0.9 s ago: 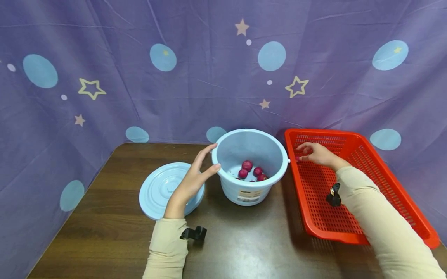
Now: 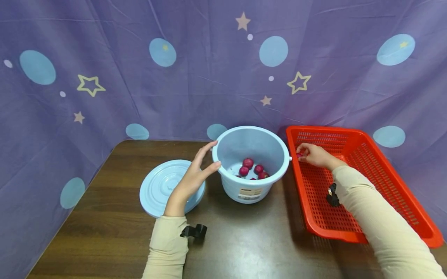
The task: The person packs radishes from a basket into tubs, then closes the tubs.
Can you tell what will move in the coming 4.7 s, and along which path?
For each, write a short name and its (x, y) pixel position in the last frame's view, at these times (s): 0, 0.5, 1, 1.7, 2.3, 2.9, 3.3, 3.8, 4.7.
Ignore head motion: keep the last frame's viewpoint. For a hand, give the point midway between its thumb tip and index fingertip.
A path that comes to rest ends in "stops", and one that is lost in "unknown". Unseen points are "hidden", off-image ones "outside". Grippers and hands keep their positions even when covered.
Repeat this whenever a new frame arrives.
small red radish: (300, 155) (301, 155) (307, 145) (304, 140) (281, 149) hidden hidden hidden hidden
left hand: (213, 152) (213, 151) (213, 152) (213, 152) (213, 152) (213, 152) (213, 152) (208, 151) (157, 172)
right hand: (292, 157) (294, 155) (301, 146) (296, 140) (274, 150) (260, 163) (257, 166) (240, 172) (187, 185)

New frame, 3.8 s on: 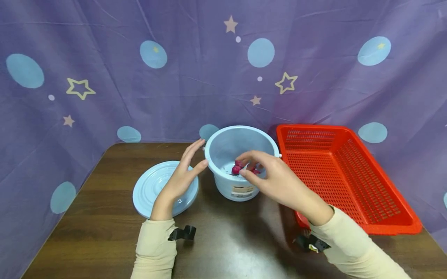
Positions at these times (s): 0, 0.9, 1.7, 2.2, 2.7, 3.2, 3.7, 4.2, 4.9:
round light blue lid: (166, 188) (166, 188) (166, 188) (165, 188) (161, 183) (152, 176) (152, 166) (177, 155) (229, 149)
left hand: (200, 150) (150, 173) (139, 184) (138, 184) (127, 180) (113, 180) (109, 169) (130, 158) (184, 149)
right hand: (232, 169) (181, 184) (187, 189) (184, 192) (184, 189) (178, 183) (181, 176) (207, 166) (256, 160)

